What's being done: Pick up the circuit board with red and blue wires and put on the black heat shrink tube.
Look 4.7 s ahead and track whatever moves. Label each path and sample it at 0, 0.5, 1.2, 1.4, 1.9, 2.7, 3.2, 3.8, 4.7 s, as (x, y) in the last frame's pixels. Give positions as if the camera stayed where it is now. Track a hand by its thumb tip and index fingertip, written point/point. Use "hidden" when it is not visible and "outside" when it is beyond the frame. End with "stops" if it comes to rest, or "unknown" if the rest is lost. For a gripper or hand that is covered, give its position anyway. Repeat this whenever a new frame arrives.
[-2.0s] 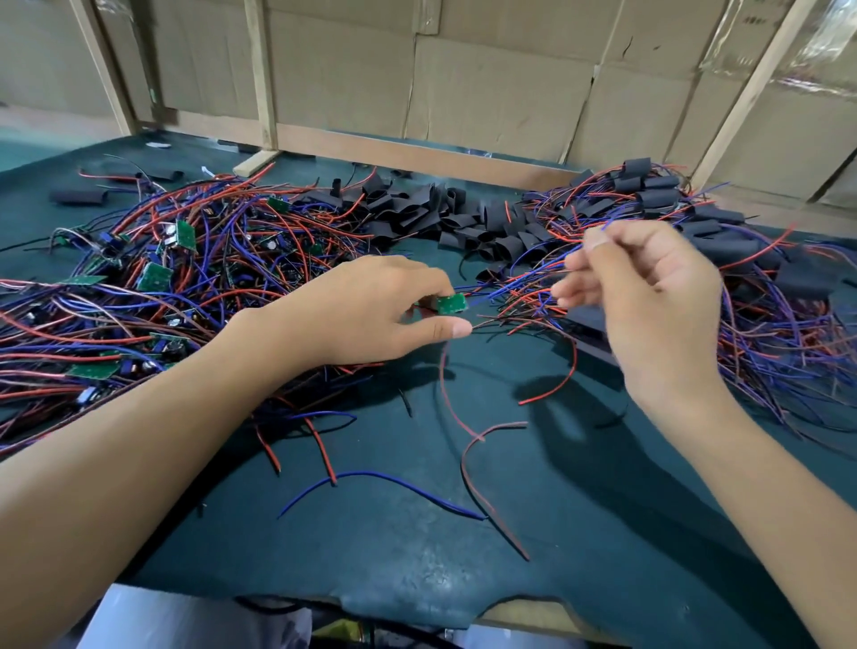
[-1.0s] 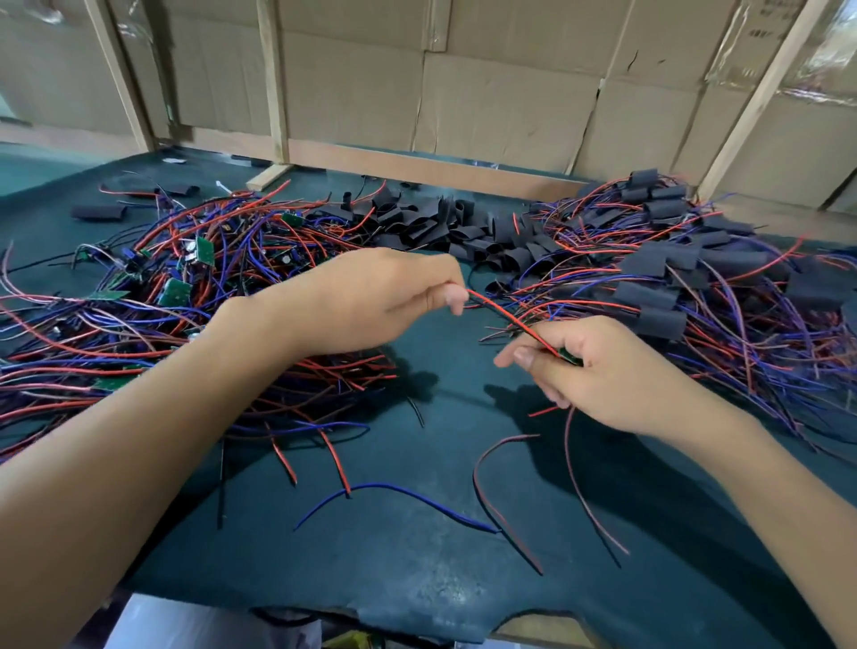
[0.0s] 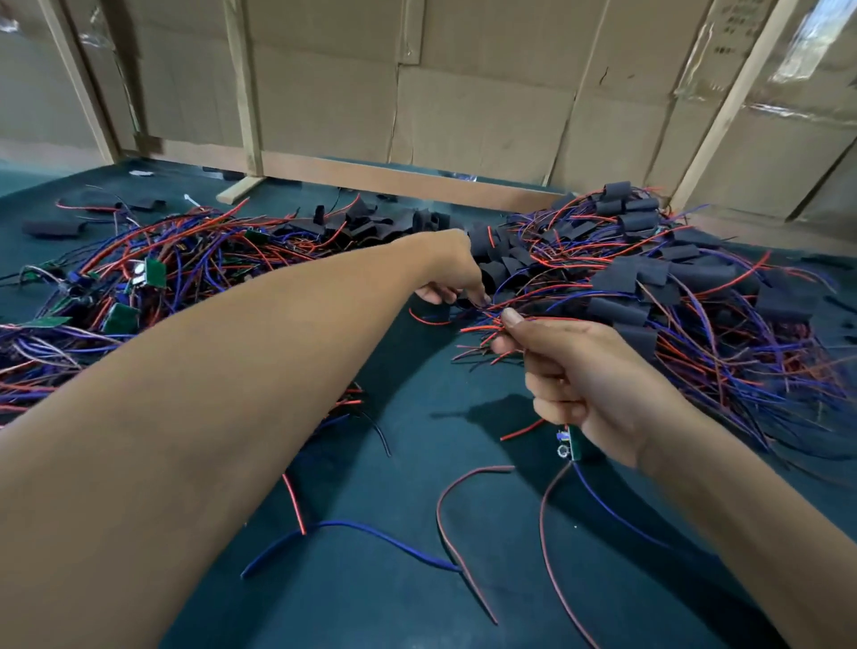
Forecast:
green circuit board with wires: (565, 442) (580, 413) (594, 400) (587, 404) (534, 359) (539, 303) (529, 311) (554, 332) (506, 299)
black heat shrink tube: hidden (477, 279) (485, 314) (482, 322) (422, 259) (440, 272) (442, 267) (445, 280) (488, 303)
left hand: (487, 305)/(466, 294) (468, 290)/(467, 284) (481, 328)/(494, 289) (482, 328)/(497, 302) (414, 260)/(427, 251) (427, 283)/(443, 239) (425, 274)/(446, 222) (435, 288)/(475, 243) (473, 308)/(497, 278)
right hand: (504, 315)/(495, 352) (533, 287)/(523, 316) (549, 282)/(541, 304) (511, 310)/(520, 340) (518, 322)/(517, 319) (532, 325)/(522, 296) (538, 310)/(521, 289) (528, 321)/(523, 313) (528, 307)/(521, 275)

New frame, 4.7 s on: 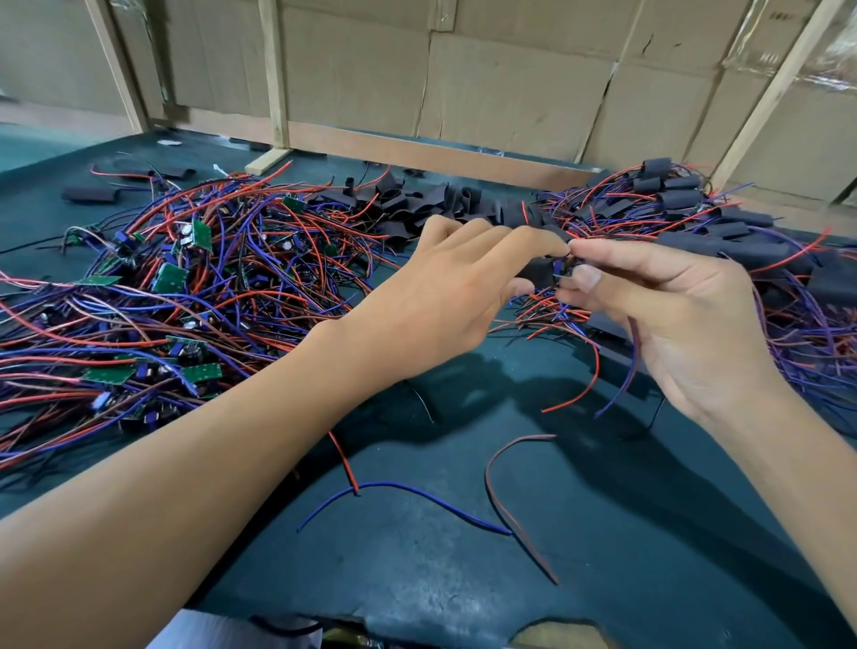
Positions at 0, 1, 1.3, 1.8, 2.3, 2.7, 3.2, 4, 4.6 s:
green circuit board with wires: (560, 266) (558, 269) (709, 263) hidden hidden hidden hidden hidden hidden
black heat shrink tube: (536, 273) (554, 269) (709, 263) hidden hidden hidden hidden hidden hidden
green circuit board with wires: hidden hidden hidden hidden hidden hidden (536, 296) (525, 286) (545, 278)
left hand: (520, 277)/(546, 246) (538, 285)/(546, 244) (415, 285)/(413, 247) (356, 281)/(354, 268) (375, 284)/(361, 233) (435, 285)/(405, 238) (586, 324)/(561, 265) (487, 307)/(484, 302) (545, 288)/(521, 300)
right hand: (584, 274)/(576, 242) (574, 278)/(584, 263) (676, 270)/(693, 242) (605, 279)/(594, 268) (590, 291)/(575, 282) (577, 295)/(565, 289) (549, 345)/(528, 312) (621, 254)/(608, 244) (583, 274)/(605, 204)

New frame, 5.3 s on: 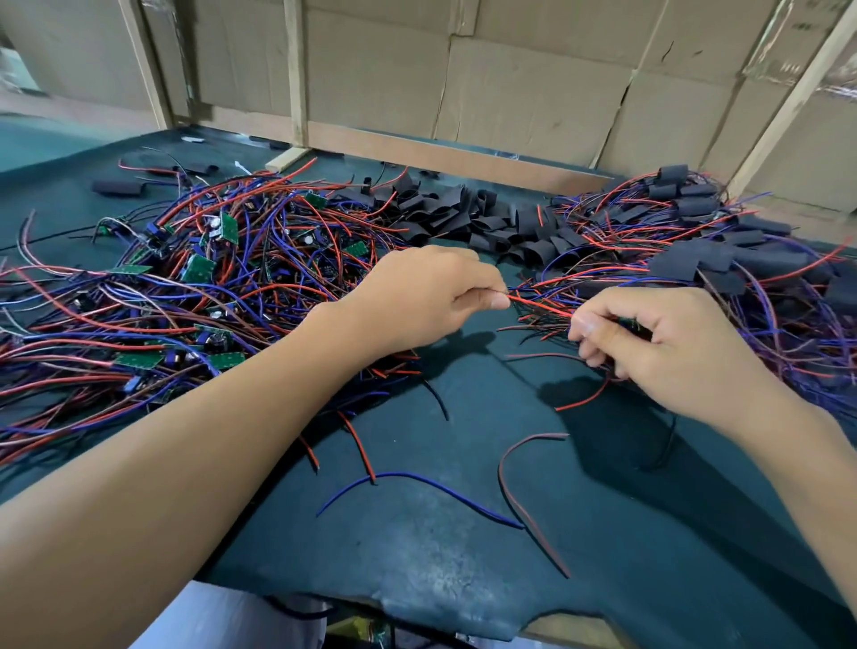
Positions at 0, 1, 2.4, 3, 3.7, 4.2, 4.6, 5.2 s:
green circuit board with wires: (627, 325) (614, 345) (614, 343) (630, 328) (621, 327) (629, 320) (642, 318) (614, 332)
black heat shrink tube: hidden hidden hidden (501, 282) (517, 287) (514, 292) (524, 292) (462, 219)
left hand: (507, 292)/(500, 296) (460, 213)/(450, 223) (515, 269)/(480, 256) (532, 292)/(488, 291) (515, 292)/(509, 281) (515, 294)/(497, 282) (521, 298)/(525, 270) (452, 216)/(447, 219)
right hand: (586, 318)/(578, 340) (565, 304)/(550, 334) (559, 315)/(564, 331) (588, 283)/(571, 320) (567, 296)/(555, 317) (575, 290)/(560, 312) (579, 290)/(566, 316) (568, 317)/(572, 322)

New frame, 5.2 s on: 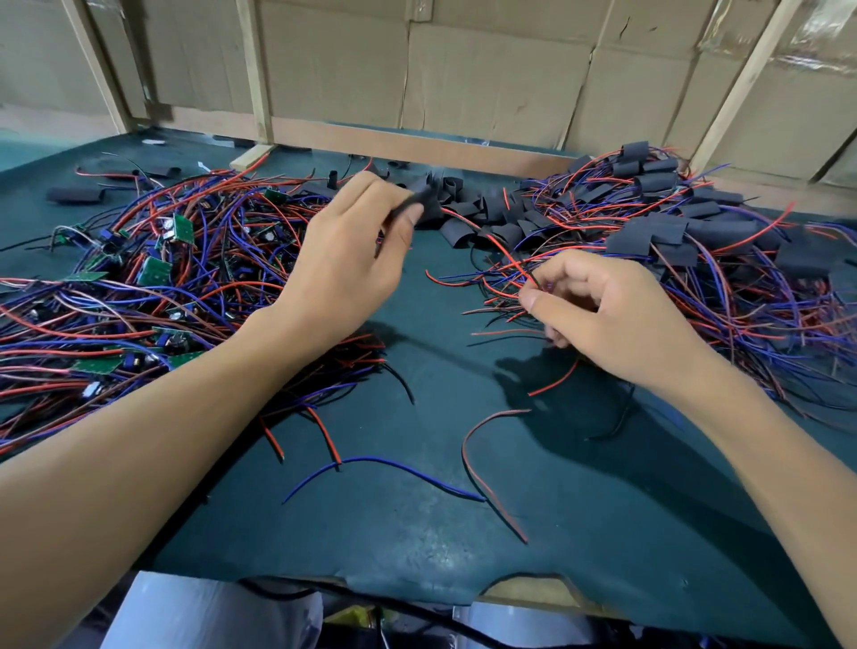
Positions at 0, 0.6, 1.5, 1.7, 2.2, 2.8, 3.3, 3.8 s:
green circuit board with wires: (569, 308) (562, 237) (518, 267) (517, 267) (553, 232) hidden hidden hidden
black heat shrink tube: (416, 206) (467, 243) (500, 268) (501, 269) (553, 232) hidden hidden hidden
green circuit board with wires: hidden hidden hidden hidden hidden hidden (498, 276) (530, 251)
left hand: (406, 203)/(403, 207) (465, 253)/(454, 222) (486, 282)/(495, 231) (486, 284)/(502, 234) (480, 263)/(480, 208) (411, 277)/(431, 241) (517, 285)/(530, 191) (492, 261)/(508, 217)
right hand: (525, 296)/(529, 301) (554, 247)/(537, 232) (533, 262)/(534, 262) (533, 262)/(533, 266) (572, 228)/(590, 209) (590, 233)/(590, 213) (492, 327)/(486, 292) (519, 270)/(513, 261)

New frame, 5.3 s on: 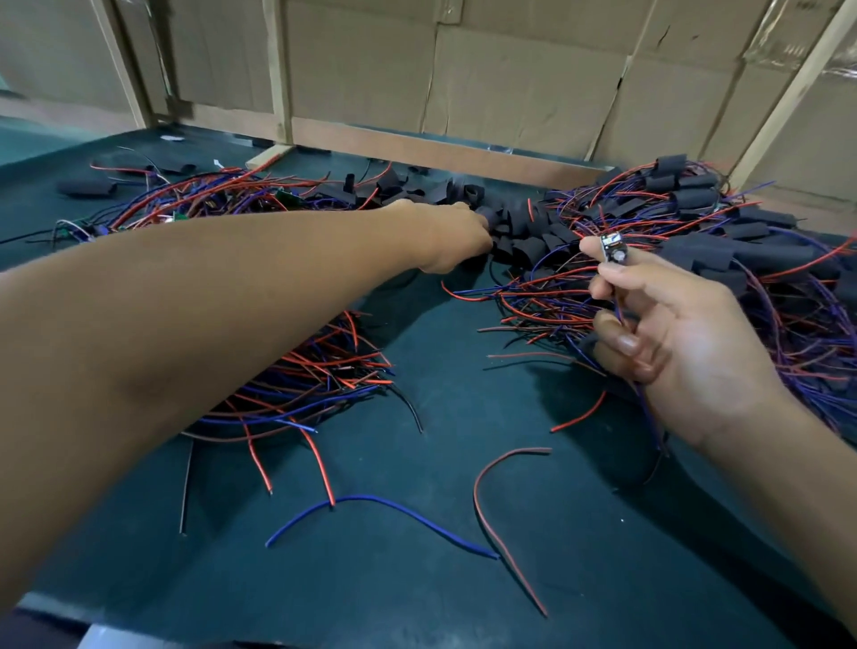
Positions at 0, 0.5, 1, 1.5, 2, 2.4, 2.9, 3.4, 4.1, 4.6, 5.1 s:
green circuit board with wires: (613, 248) (578, 254) (545, 278) (538, 289) (537, 298) (540, 289) (542, 296) (533, 292) (660, 269) hidden hidden
black heat shrink tube: hidden (475, 256) (514, 291) (509, 297) (511, 306) (511, 297) (518, 299) (527, 292) (660, 269) hidden hidden
left hand: (439, 242)/(473, 247) (466, 266)/(462, 244) (506, 302)/(527, 260) (506, 306)/(523, 257) (505, 311)/(525, 267) (504, 305)/(522, 261) (512, 310)/(532, 259) (516, 308)/(529, 245) (366, 285)/(381, 268) (488, 291)/(490, 293) (487, 305)/(492, 281)
right hand: (602, 277)/(577, 249) (590, 263)/(571, 269) (558, 280)/(558, 294) (553, 294)/(557, 311) (553, 295)/(562, 319) (550, 296)/(558, 300) (561, 305)/(558, 298) (537, 310)/(541, 287) (641, 285)/(626, 250) (530, 318)/(533, 279) (621, 253)/(611, 232)

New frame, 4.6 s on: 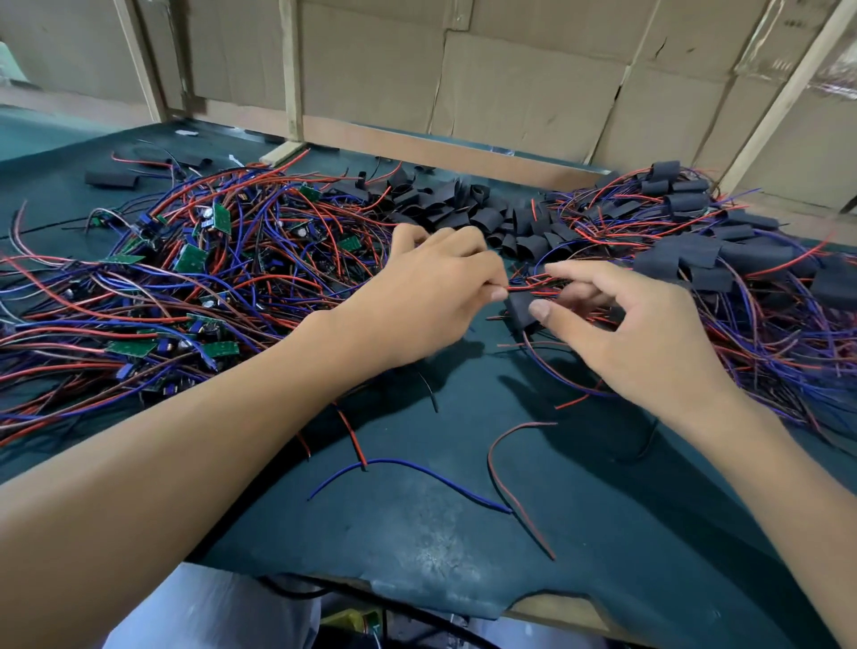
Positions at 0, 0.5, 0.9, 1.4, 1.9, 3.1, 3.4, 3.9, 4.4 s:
green circuit board with wires: (498, 288) (485, 285) (530, 280) (547, 308) (603, 313) (603, 326) (596, 342) (583, 350) (602, 324)
black heat shrink tube: hidden hidden hidden hidden hidden hidden hidden (533, 272) (488, 261)
left hand: (500, 282)/(501, 284) (499, 294)/(503, 273) (498, 271)/(491, 277) (533, 302)/(529, 298) (512, 280)/(519, 275) (483, 218)/(481, 222) (505, 265)/(525, 246) (506, 278)/(538, 267) (498, 270)/(510, 248)
right hand: (539, 306)/(541, 271) (622, 248)/(613, 230) (635, 285)/(649, 205) (548, 323)/(537, 254) (556, 302)/(564, 322) (542, 316)/(536, 327) (537, 323)/(534, 338) (527, 337)/(526, 344) (544, 307)/(542, 318)

